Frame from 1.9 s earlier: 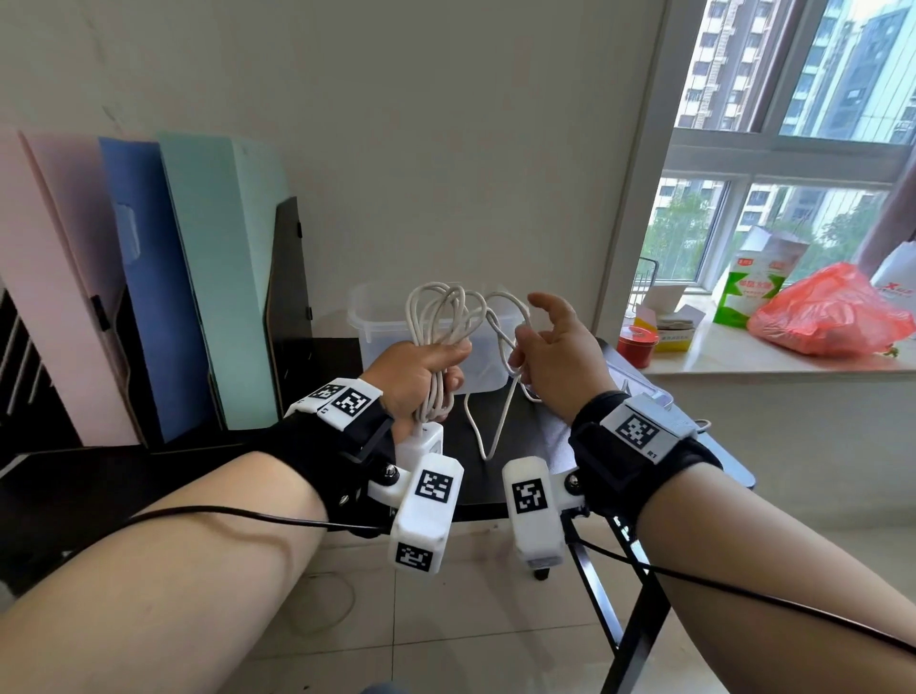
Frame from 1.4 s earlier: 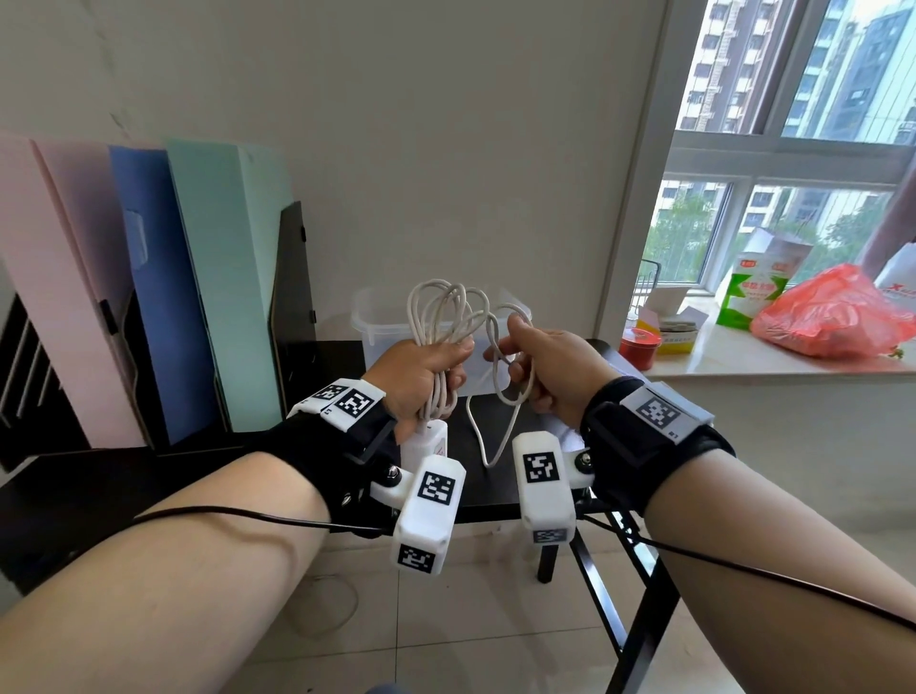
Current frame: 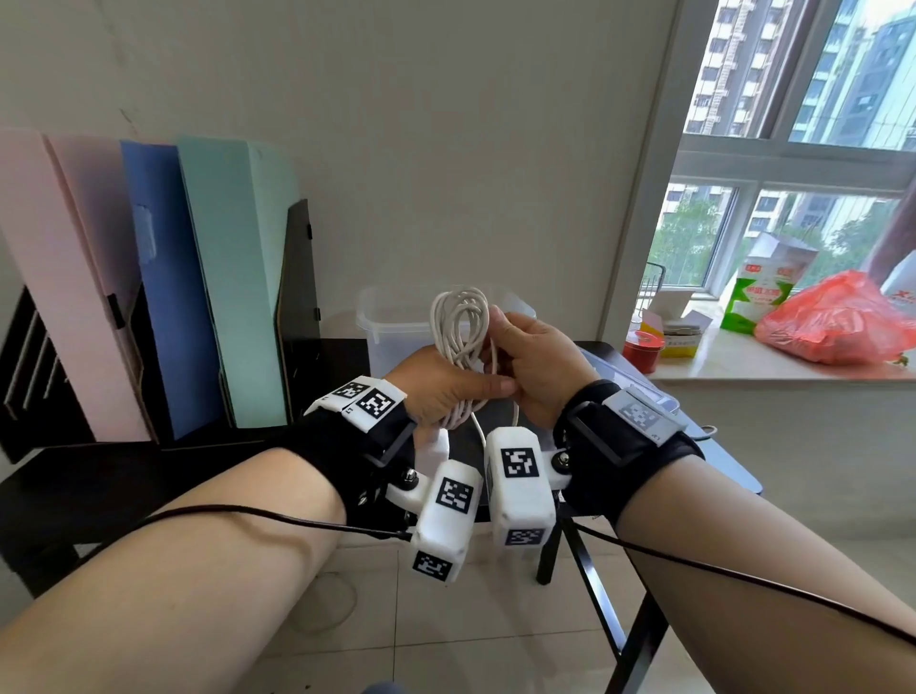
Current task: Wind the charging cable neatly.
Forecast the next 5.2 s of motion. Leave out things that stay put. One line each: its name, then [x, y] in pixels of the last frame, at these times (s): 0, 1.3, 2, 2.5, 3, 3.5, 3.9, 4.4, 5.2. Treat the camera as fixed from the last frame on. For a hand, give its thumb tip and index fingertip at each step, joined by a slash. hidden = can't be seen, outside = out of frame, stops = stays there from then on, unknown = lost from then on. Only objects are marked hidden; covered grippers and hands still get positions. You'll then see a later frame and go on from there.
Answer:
white charging cable with adapter: [462, 351] [410, 328] [468, 356] [453, 353] [434, 348] [434, 350] [430, 361] [445, 370] [454, 369]
left hand: [511, 393]/[513, 378] [445, 334]/[432, 345] [508, 388]/[520, 367] [493, 359]/[487, 371] [467, 347]/[458, 371] [470, 353]/[468, 356] [463, 362]/[464, 371] [484, 378]/[474, 388] [487, 383]/[494, 377]
right hand: [481, 307]/[461, 333] [513, 390]/[520, 392] [487, 320]/[494, 326] [484, 322]/[495, 317] [492, 382]/[484, 390] [466, 403]/[456, 412] [490, 365]/[474, 363] [472, 360]/[476, 365] [509, 342]/[508, 374]

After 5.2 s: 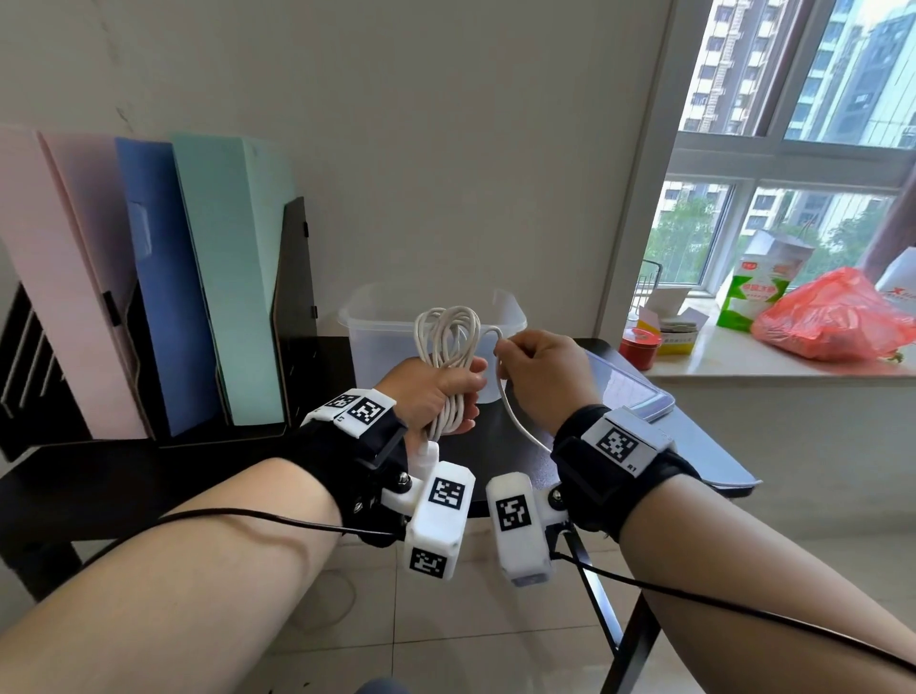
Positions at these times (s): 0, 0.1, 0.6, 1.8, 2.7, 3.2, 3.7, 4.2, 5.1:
white charging cable with adapter: [449, 365] [458, 366] [444, 352] [451, 356] [457, 356] [449, 355] [405, 320] [442, 355] [465, 355]
left hand: [482, 379]/[489, 373] [495, 387]/[493, 386] [490, 363]/[483, 375] [504, 378]/[487, 364] [489, 380]/[501, 358] [488, 373]/[491, 376] [429, 336]/[413, 350] [431, 379]/[423, 390] [444, 382]/[444, 381]
right hand: [505, 338]/[503, 370] [499, 338]/[501, 372] [490, 369]/[477, 354] [492, 350]/[505, 354] [491, 338]/[499, 342] [482, 360]/[474, 358] [472, 427]/[474, 432] [496, 349]/[492, 347] [477, 395]/[479, 417]

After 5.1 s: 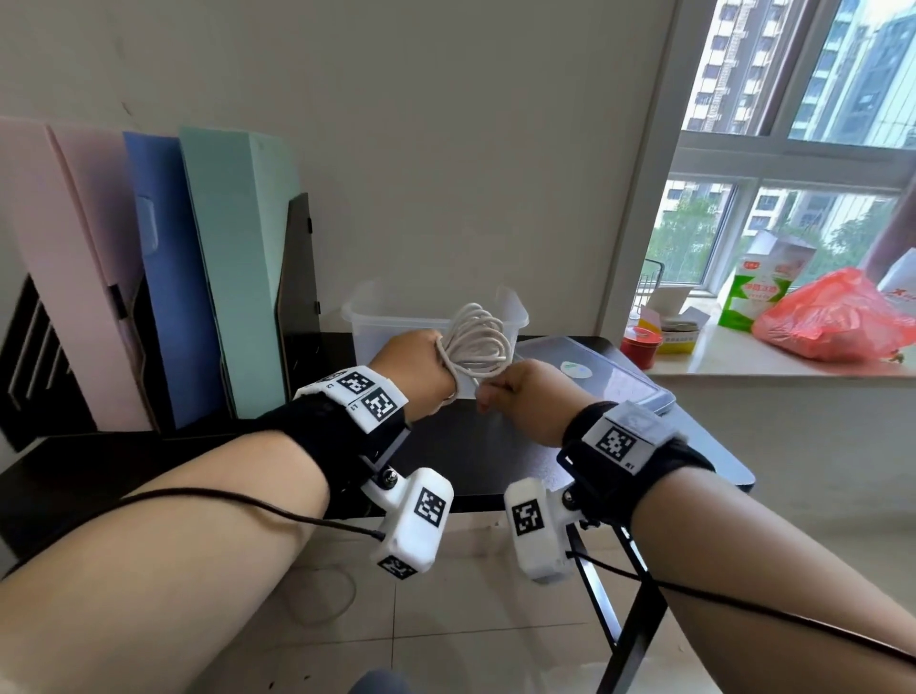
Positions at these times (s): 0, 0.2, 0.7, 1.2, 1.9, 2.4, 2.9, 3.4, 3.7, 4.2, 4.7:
white charging cable with adapter: [468, 351] [447, 344] [481, 384] [441, 323] [482, 382] [461, 327] [452, 339] [452, 340] [437, 334] [432, 311] [424, 267]
left hand: [447, 377]/[447, 376] [418, 364]/[418, 374] [459, 382]/[474, 351] [422, 347]/[403, 307] [459, 396]/[486, 293] [489, 340]/[488, 362] [482, 351]/[484, 366] [465, 352]/[490, 340] [447, 293]/[452, 319] [446, 288]/[457, 313] [441, 248]/[443, 266]
right hand: [479, 390]/[481, 412] [464, 383]/[470, 394] [483, 349]/[490, 355] [460, 372]/[461, 387] [490, 338]/[492, 345] [479, 358]/[463, 354] [472, 362]/[468, 386] [471, 359]/[489, 367] [474, 358]/[465, 364] [422, 361]/[458, 324] [441, 290]/[450, 277]

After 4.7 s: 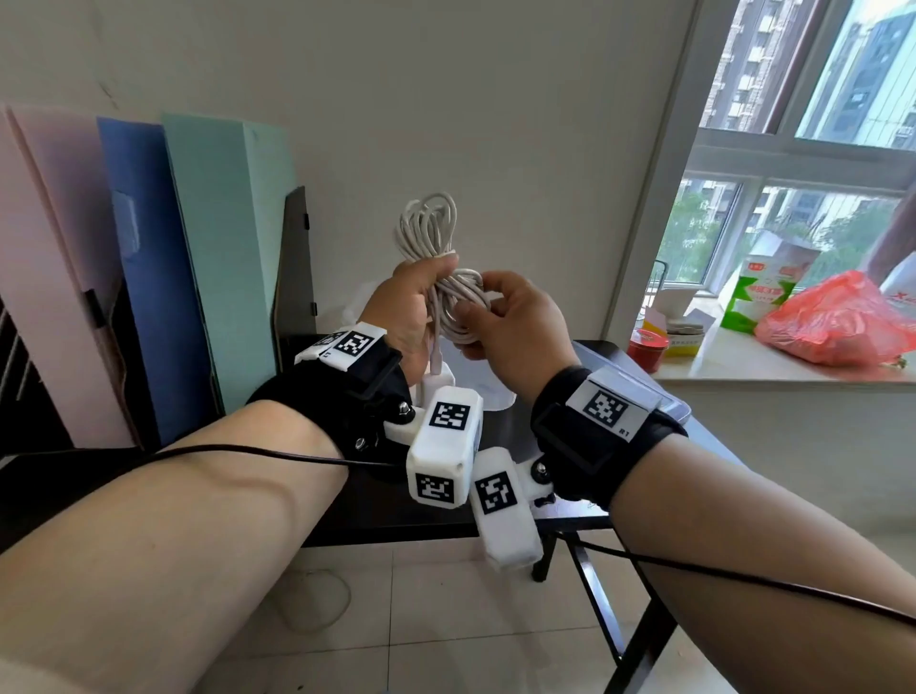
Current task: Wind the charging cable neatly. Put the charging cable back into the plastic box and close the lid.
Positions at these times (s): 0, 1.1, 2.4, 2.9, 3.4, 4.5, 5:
white charging cable with adapter: [441, 278] [454, 250] [410, 373] stops
clear plastic lid with blue rim: [623, 382] [623, 382] [623, 382] [623, 382] [609, 385] [639, 439] [638, 433]
left hand: [458, 256]/[457, 273] [381, 284]/[365, 275] [397, 297]/[388, 275] [479, 320]/[491, 308] [500, 329]/[505, 321] [512, 361]/[518, 355] [502, 372]/[507, 366]
right hand: [457, 302]/[465, 286] [488, 265]/[493, 248] [517, 298]/[512, 304] [581, 413]/[603, 401] [601, 429]/[614, 422] [564, 505]/[608, 468] [589, 463]/[618, 455]

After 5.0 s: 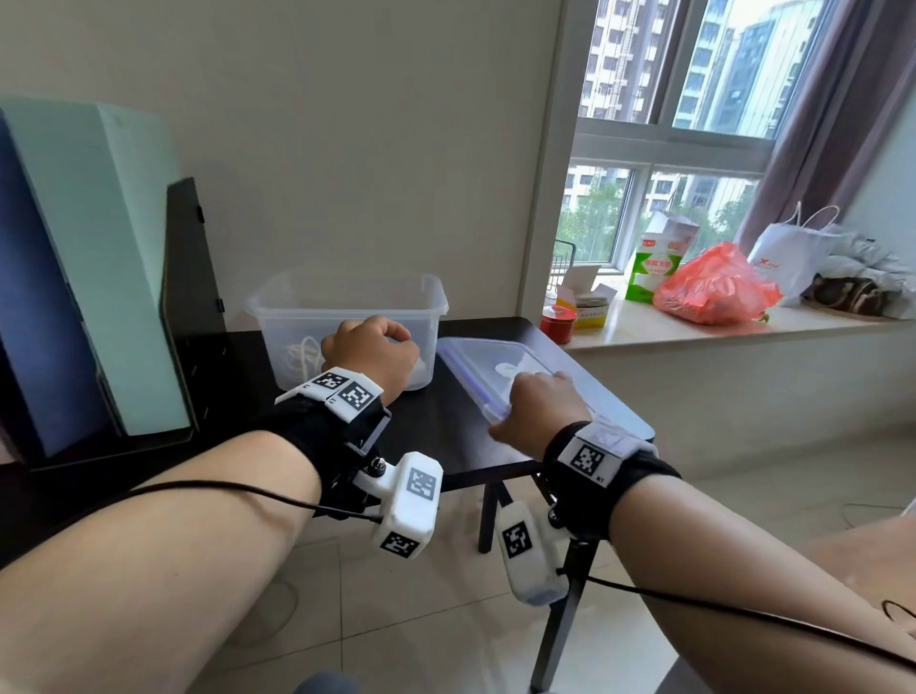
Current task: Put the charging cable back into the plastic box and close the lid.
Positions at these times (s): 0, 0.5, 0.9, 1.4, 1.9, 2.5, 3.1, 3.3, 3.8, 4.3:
clear plastic lid with blue rim: [512, 378] [497, 361] [494, 372] [511, 418] [532, 362] [395, 256] [301, 250] [297, 249] [300, 259] [310, 265]
left hand: [402, 343]/[408, 338] [390, 334]/[395, 331] [391, 347]/[397, 345] [460, 399]/[454, 405] [481, 374]/[489, 381] [423, 324]/[416, 303] [390, 327]/[382, 314] [397, 333]/[392, 319] [286, 306]/[240, 300] [283, 318]/[244, 302]
right hand: [489, 418]/[514, 408] [512, 374]/[521, 363] [459, 435]/[501, 425] [488, 446]/[492, 427] [499, 402]/[506, 387] [454, 318]/[454, 345] [419, 288]/[423, 296] [435, 284]/[433, 297] [447, 292]/[449, 298] [421, 281]/[444, 279]

